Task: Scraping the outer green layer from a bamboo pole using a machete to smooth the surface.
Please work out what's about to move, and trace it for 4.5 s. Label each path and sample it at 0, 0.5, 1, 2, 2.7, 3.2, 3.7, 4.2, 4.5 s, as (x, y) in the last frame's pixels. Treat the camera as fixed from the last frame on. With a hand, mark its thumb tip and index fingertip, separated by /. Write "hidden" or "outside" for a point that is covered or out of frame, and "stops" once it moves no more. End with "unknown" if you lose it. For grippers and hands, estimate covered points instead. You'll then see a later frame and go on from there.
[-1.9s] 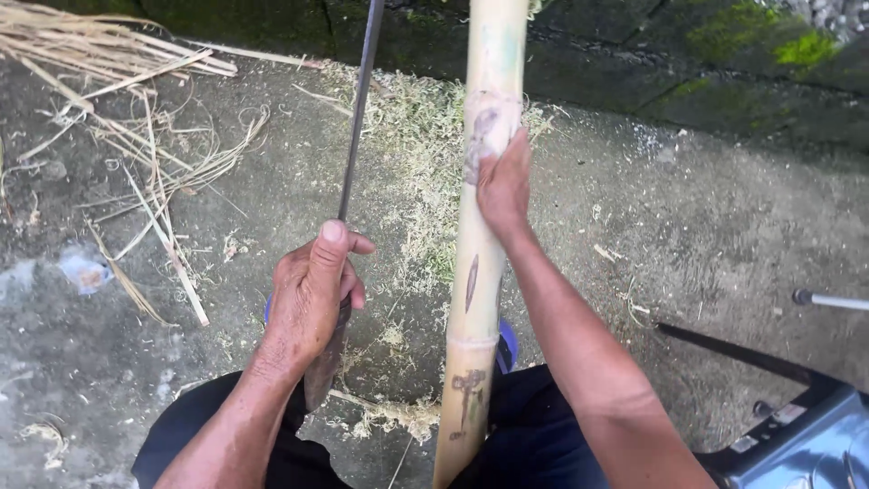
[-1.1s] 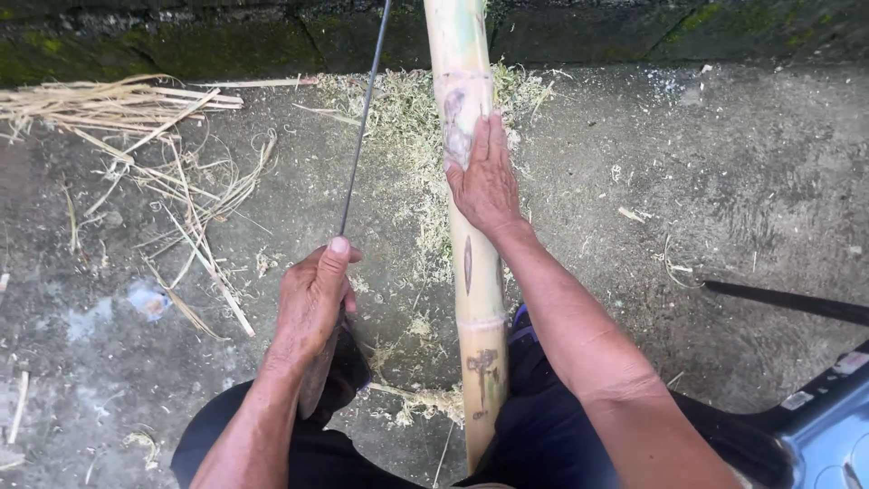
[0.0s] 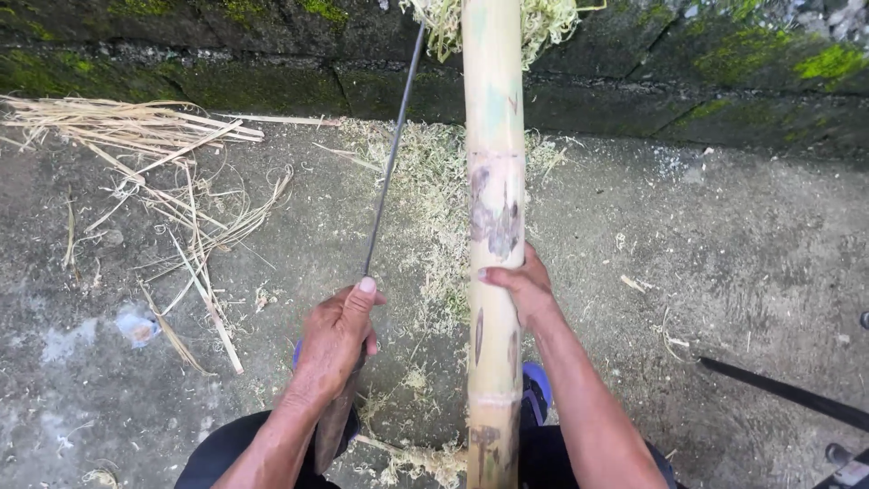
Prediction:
machete with wooden handle: (375, 238) (398, 245) (437, 264) (456, 198) (456, 176) (460, 191) (452, 200) (443, 178) (446, 181)
left hand: (367, 281)/(381, 304) (376, 299)/(381, 313) (419, 298)/(402, 310) (442, 206)/(417, 209) (443, 188)/(414, 203) (442, 195)/(416, 206) (432, 206)/(404, 224) (433, 195)/(405, 215) (434, 199)/(405, 214)
right hand: (480, 276)/(499, 237) (471, 260)/(499, 230) (501, 280)/(516, 253) (532, 182)/(546, 167) (526, 168)/(548, 159) (519, 167)/(544, 157) (509, 173)/(532, 161) (507, 166)/(528, 154) (507, 172)/(529, 164)

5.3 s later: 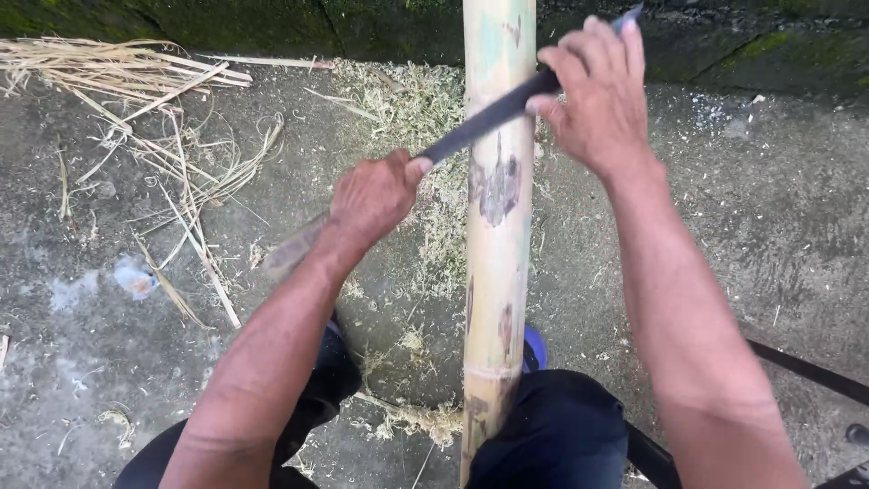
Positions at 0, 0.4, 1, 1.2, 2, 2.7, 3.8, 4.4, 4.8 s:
machete with wooden handle: (451, 143) (447, 135) (451, 139) (445, 124) (445, 164) (449, 185) (443, 189) (445, 181) (437, 203)
left hand: (427, 162)/(406, 184) (421, 150)/(400, 168) (416, 155)/(397, 173) (417, 145)/(397, 169) (419, 169)/(405, 189) (421, 197)/(406, 214) (426, 195)/(401, 211) (426, 205)/(405, 222) (421, 208)/(402, 224)
right hand: (524, 111)/(543, 72) (544, 113)/(575, 83) (530, 101)/(556, 84) (536, 102)/(561, 83) (531, 131)/(554, 105) (524, 157)/(541, 144) (529, 143)/(543, 125) (525, 153)/(538, 140) (524, 157)/(543, 141)

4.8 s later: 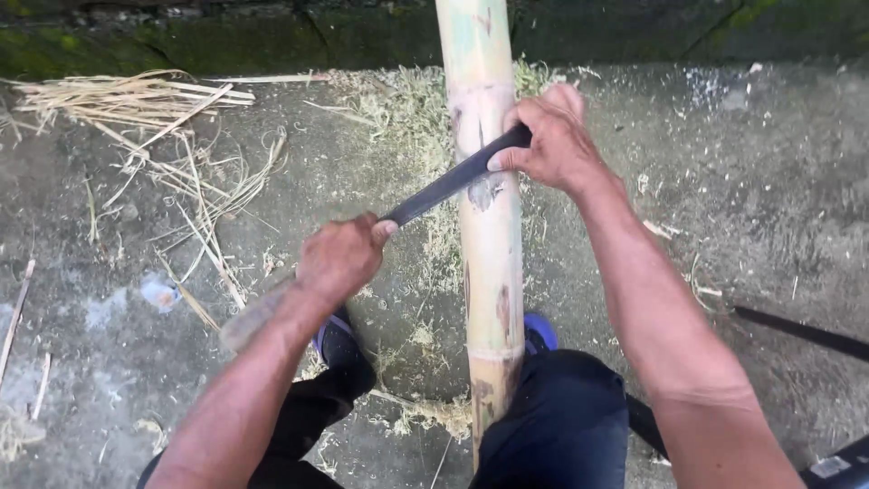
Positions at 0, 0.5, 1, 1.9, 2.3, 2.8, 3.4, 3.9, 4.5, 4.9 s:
machete with wooden handle: (411, 206) (408, 188) (419, 200) (434, 190) (430, 186) (445, 194) (455, 231) (468, 214) (469, 237) (463, 187)
left hand: (394, 214)/(379, 229) (387, 207)/(371, 216) (391, 216)/(380, 222) (406, 215)/(400, 235) (406, 211)/(404, 237) (420, 211)/(417, 232) (387, 263)/(377, 262) (377, 253)/(374, 248) (380, 250)/(381, 243) (379, 218)/(377, 215)
right hand: (494, 155)/(512, 138) (488, 148)/(508, 124) (491, 161)/(511, 133) (493, 158)/(510, 129) (491, 154)/(509, 128) (509, 148)/(521, 121) (569, 167)/(583, 155) (594, 187)/(589, 176) (601, 175)/(596, 170) (598, 152)/(600, 148)

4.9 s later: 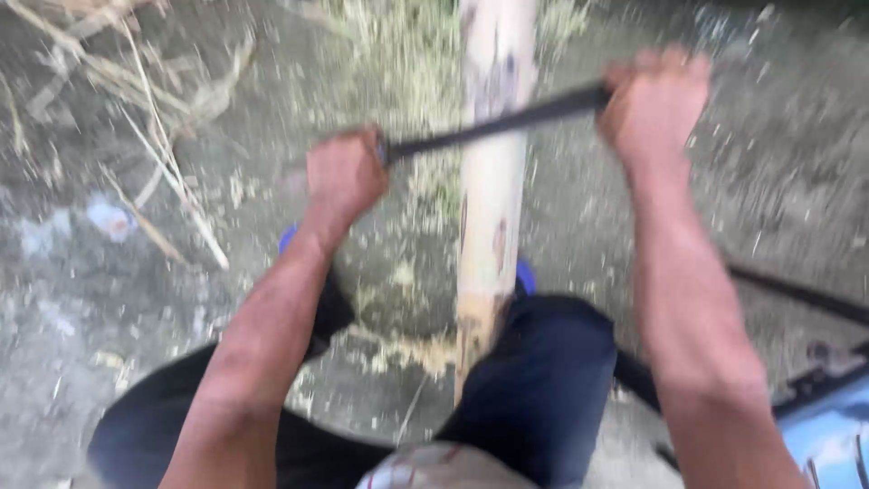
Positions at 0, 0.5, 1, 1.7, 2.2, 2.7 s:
machete with wooden handle: (468, 134) (469, 138) (473, 123) (475, 151) (470, 126) (431, 79)
left hand: (379, 160)/(376, 158) (381, 162)/(377, 161) (384, 165)/(382, 162) (390, 176)/(385, 180) (379, 176)/(379, 174) (369, 168)/(366, 155)
right hand: (608, 108)/(611, 103) (599, 106)/(602, 101) (595, 96)/(593, 89) (610, 93)/(613, 96) (600, 79)/(604, 77) (621, 34)/outside

